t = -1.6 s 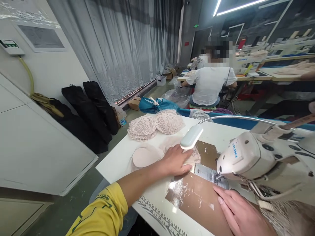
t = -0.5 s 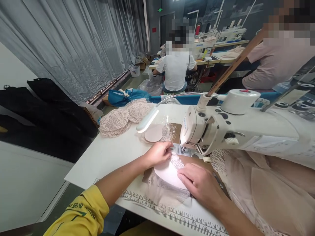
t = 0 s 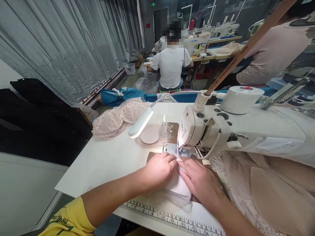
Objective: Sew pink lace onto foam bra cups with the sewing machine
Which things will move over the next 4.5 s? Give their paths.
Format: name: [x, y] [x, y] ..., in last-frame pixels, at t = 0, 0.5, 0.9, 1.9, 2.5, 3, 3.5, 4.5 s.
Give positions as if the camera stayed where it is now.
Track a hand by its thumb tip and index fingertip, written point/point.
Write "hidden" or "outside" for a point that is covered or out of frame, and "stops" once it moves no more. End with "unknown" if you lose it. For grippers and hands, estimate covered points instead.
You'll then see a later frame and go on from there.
foam bra cup with pink lace: [173, 184] [169, 180] [165, 172] [164, 167] [163, 164] [164, 163] [163, 155] [163, 150]
left hand: [175, 167]/[179, 165] [176, 167]/[180, 155] [172, 160]/[177, 154] [174, 159]/[177, 157] [174, 165]/[182, 161] [175, 162]/[181, 157] [174, 159]/[180, 154] [170, 161]/[167, 163]
right hand: [184, 168]/[179, 163] [183, 167]/[179, 159] [188, 164]/[181, 158] [190, 165]/[180, 157] [189, 165]/[179, 159] [188, 162]/[180, 156] [188, 163]/[179, 156] [188, 166]/[179, 158]

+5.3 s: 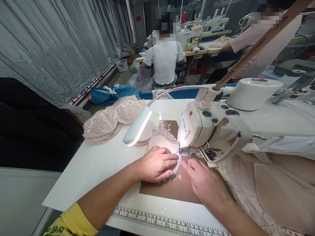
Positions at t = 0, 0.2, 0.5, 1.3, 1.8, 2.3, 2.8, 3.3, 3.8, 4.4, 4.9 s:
foam bra cup with pink lace: [163, 151] [163, 151] [162, 152] [163, 150] [163, 149] [163, 149] [164, 148] [163, 145] [162, 141] [160, 140] [165, 167]
left hand: [175, 175]/[180, 163] [175, 174]/[181, 161] [171, 169]/[179, 161] [170, 171]/[179, 171] [168, 170]/[178, 171] [168, 170]/[178, 172] [174, 166]/[180, 159] [174, 165]/[180, 157] [174, 160]/[180, 155] [173, 158]/[175, 150] [180, 171]/[181, 163]
right hand: [195, 170]/[181, 161] [194, 168]/[181, 158] [194, 168]/[180, 157] [192, 177]/[178, 174] [191, 177]/[179, 177] [193, 177]/[178, 174] [191, 177]/[180, 175] [194, 172]/[180, 168] [196, 165]/[181, 156] [194, 165]/[182, 157] [196, 168]/[184, 160]

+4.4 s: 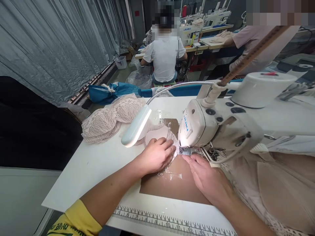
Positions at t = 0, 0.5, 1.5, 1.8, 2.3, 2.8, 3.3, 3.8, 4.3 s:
foam bra cup with pink lace: [160, 139] [165, 166] [160, 158] [161, 157] [159, 144] [157, 140] [158, 140] [161, 176] [162, 180]
left hand: [173, 157]/[176, 149] [181, 171]/[182, 162] [178, 167]/[181, 159] [175, 167]/[182, 160] [172, 160]/[180, 155] [169, 154]/[177, 148] [172, 156]/[173, 145] [174, 203]/[181, 196] [169, 162]/[170, 156]
right hand: [195, 164]/[183, 156] [197, 167]/[185, 159] [196, 173]/[184, 169] [196, 175]/[185, 173] [193, 170]/[182, 162] [188, 164]/[180, 156] [203, 169]/[196, 163] [227, 188]/[211, 176] [223, 187]/[208, 173]

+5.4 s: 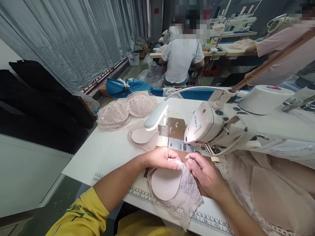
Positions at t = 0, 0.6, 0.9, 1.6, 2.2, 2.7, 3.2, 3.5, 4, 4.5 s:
foam bra cup with pink lace: [169, 184] [168, 181] [168, 180] [169, 183] [168, 185] [169, 187] [169, 190] [169, 190] [174, 195] [179, 195]
left hand: [183, 170]/[180, 168] [181, 166]/[183, 164] [181, 166]/[183, 164] [183, 168]/[183, 168] [183, 171]/[182, 171] [181, 172]/[181, 171] [182, 175]/[173, 175] [182, 175]/[174, 175] [165, 176]/[171, 171] [163, 175]/[160, 170]
right hand: [189, 160]/[187, 164] [187, 167]/[184, 165] [190, 168]/[187, 167] [184, 166]/[182, 165] [184, 168]/[181, 167] [188, 165]/[185, 164] [182, 171]/[178, 172] [182, 167]/[179, 169] [182, 171]/[183, 177] [182, 170]/[183, 177]

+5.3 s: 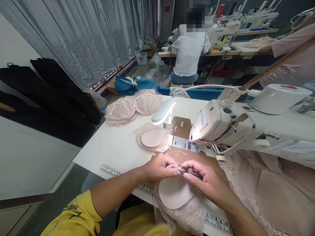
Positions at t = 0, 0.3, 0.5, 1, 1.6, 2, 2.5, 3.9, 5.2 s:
foam bra cup with pink lace: [177, 193] [177, 193] [180, 194] [192, 209] [199, 205] stops
foam bra cup with pink lace: [153, 138] [153, 138] [153, 138] [158, 154] [159, 168] [159, 173] [161, 171] [155, 167] [161, 169]
small metal thread snips: [188, 171] [183, 169] [191, 164] [185, 184] [187, 159] [188, 157] [184, 161] stops
left hand: [183, 174]/[181, 175] [184, 174]/[176, 178] [183, 177]/[179, 179] [163, 142]/[163, 135] [170, 154]/[172, 147] [178, 162]/[176, 161] [178, 163]/[179, 163] [172, 157]/[171, 156] [180, 160]/[178, 161]
right hand: [184, 172]/[180, 169] [183, 169]/[178, 170] [188, 164]/[186, 162] [193, 186]/[188, 189] [178, 156]/[177, 161] [183, 157]/[178, 155] [182, 161]/[177, 159] [176, 160]/[176, 161] [178, 158]/[177, 153]

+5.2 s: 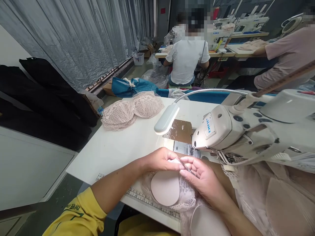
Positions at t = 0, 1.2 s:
right hand: [181, 167]/[180, 160] [185, 169]/[182, 168]

